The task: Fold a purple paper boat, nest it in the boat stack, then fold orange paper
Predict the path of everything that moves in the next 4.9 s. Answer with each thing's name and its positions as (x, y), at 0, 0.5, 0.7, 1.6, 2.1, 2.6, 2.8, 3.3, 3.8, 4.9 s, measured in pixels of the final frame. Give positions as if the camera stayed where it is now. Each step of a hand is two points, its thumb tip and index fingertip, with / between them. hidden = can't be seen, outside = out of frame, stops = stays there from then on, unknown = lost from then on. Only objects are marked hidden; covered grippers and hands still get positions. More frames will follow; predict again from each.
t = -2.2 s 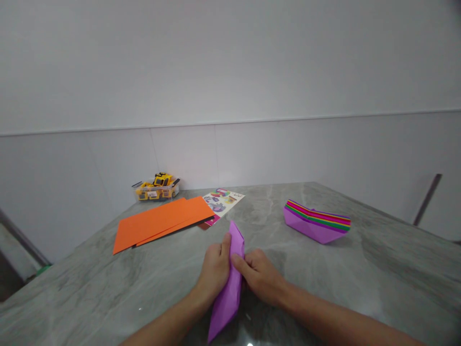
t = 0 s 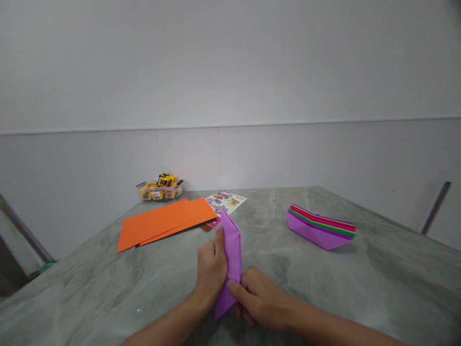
purple paper boat: (232, 262) (233, 264) (236, 261) (229, 244) (230, 255) (242, 277) (241, 265) (245, 262) (248, 255) (247, 262)
left hand: (223, 228)/(223, 256) (230, 231)/(229, 253) (238, 238)/(238, 259) (231, 230)/(236, 234) (236, 236)/(235, 249) (253, 263)/(251, 283) (256, 267)/(255, 263) (254, 267)/(257, 279) (247, 269)/(251, 275) (244, 241)/(251, 262)
right hand: (226, 284)/(241, 321) (229, 282)/(248, 313) (240, 263)/(248, 292) (232, 267)/(235, 285) (235, 280)/(250, 295) (256, 256)/(261, 285) (254, 243)/(262, 266) (255, 235)/(258, 251) (260, 227)/(256, 243) (254, 236)/(249, 235)

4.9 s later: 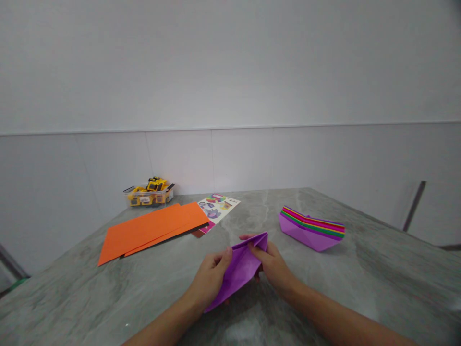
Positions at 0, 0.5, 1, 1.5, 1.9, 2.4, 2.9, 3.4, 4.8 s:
purple paper boat: (238, 269) (231, 265) (239, 260) (241, 257) (243, 262) (241, 252) (231, 240) (226, 254) (226, 263)
stack of multicolored paper boats: (311, 228) (311, 228) (311, 228) (311, 228) (311, 228) (311, 228) (311, 228) (301, 243) (265, 268)
left hand: (235, 247)/(242, 268) (233, 246)/(238, 262) (249, 282)/(249, 276) (239, 290)/(247, 283) (239, 294)/(249, 295) (233, 279)/(237, 275) (241, 260)/(237, 266) (226, 246)/(224, 252) (229, 247)/(232, 248)
right hand: (246, 242)/(241, 240) (238, 262)/(234, 246) (238, 250)/(242, 260) (242, 246)/(245, 263) (242, 245)/(247, 266) (253, 231)/(248, 241) (269, 217)/(269, 218) (281, 234)/(289, 227) (257, 235)/(255, 253)

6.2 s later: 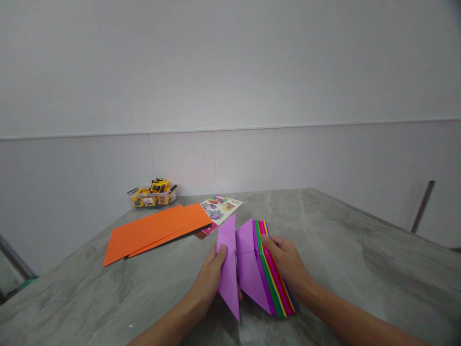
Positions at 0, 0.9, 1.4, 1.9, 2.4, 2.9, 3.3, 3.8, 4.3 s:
purple paper boat: (228, 265) (228, 264) (230, 263) (223, 262) (226, 265) (223, 269) (224, 273) (222, 268) (222, 281)
stack of multicolored paper boats: (264, 268) (263, 265) (264, 266) (255, 265) (258, 270) (255, 280) (256, 284) (253, 279) (254, 289)
left hand: (228, 245)/(231, 242) (229, 245)/(226, 236) (234, 248)/(224, 234) (229, 242)/(231, 238) (222, 239)/(235, 240) (222, 238)/(242, 248) (222, 240)/(243, 250) (217, 236)/(220, 225) (218, 241)/(226, 229)
right hand: (262, 236)/(261, 253) (266, 235)/(265, 252) (263, 236)/(267, 255) (262, 244)/(262, 262) (259, 256)/(254, 257) (248, 281)/(236, 257) (246, 303)/(236, 256) (248, 287)/(237, 263) (259, 291)/(244, 274)

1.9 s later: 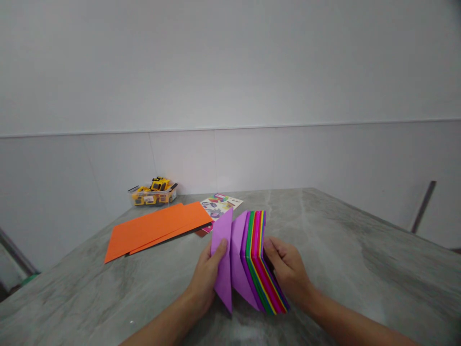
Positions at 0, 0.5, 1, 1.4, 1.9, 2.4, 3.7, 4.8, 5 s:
purple paper boat: (223, 259) (226, 262) (223, 267) (224, 270) (222, 265) (222, 278) (224, 262) (226, 289) (228, 292)
stack of multicolored paper boats: (255, 262) (257, 268) (254, 277) (255, 281) (253, 276) (253, 285) (251, 272) (260, 293) (259, 298)
left hand: (229, 240)/(231, 236) (223, 237)/(235, 238) (222, 236)/(242, 246) (223, 238)/(243, 248) (217, 234)/(220, 223) (218, 239)/(226, 227) (233, 249)/(219, 223) (220, 248)/(227, 235) (221, 250)/(227, 237)
right hand: (262, 242)/(261, 259) (258, 254)/(253, 255) (247, 279)/(236, 254) (246, 300)/(236, 253) (248, 284)/(237, 261) (259, 288)/(244, 271) (255, 270)/(240, 248) (253, 294)/(236, 268) (248, 304)/(232, 276)

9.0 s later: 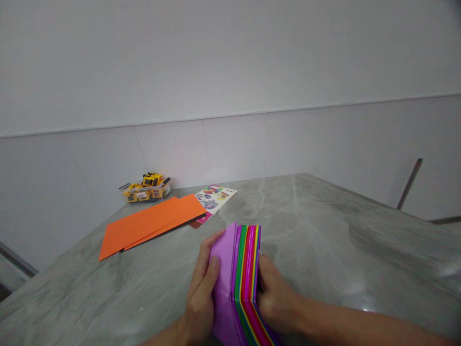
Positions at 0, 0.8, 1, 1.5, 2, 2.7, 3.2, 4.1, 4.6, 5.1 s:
purple paper boat: (223, 286) (226, 290) (228, 292) (225, 263) (212, 250) (219, 256) (216, 254) (221, 244) (210, 240) (214, 245)
stack of multicolored paper boats: (246, 288) (248, 288) (249, 290) (245, 255) (233, 246) (225, 233) (226, 234) (221, 226) (222, 227) (230, 235)
left hand: (214, 251)/(220, 233) (227, 259)/(231, 241) (229, 263)/(233, 245) (223, 236)/(231, 232) (211, 225)/(217, 221) (194, 217)/(202, 215) (201, 219)/(207, 221) (189, 225)/(195, 223) (211, 224)/(212, 217) (223, 230)/(222, 223)

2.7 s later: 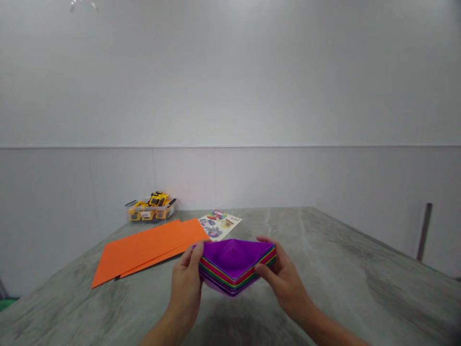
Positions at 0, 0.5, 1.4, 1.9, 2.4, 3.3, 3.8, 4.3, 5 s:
purple paper boat: (227, 293) (222, 291) (227, 278) (217, 272) (221, 279) (226, 298) (228, 304) (250, 282) (251, 286)
stack of multicolored paper boats: (235, 266) (233, 267) (228, 257) (230, 258) (239, 269) (249, 300) (253, 308) (268, 281) (272, 289)
left hand: (204, 244)/(210, 243) (209, 246)/(214, 249) (194, 251)/(201, 251) (219, 253)/(219, 245) (232, 262)/(230, 253) (244, 284)/(244, 270) (247, 286)/(244, 276) (233, 268)/(232, 256) (221, 282)/(240, 276)
right hand: (255, 261)/(256, 240) (248, 275)/(251, 242) (257, 268)/(250, 257) (248, 273)/(257, 272) (243, 285)/(255, 279) (247, 284)/(240, 274) (243, 288)/(240, 279) (255, 255)/(241, 265) (255, 258)/(242, 275)

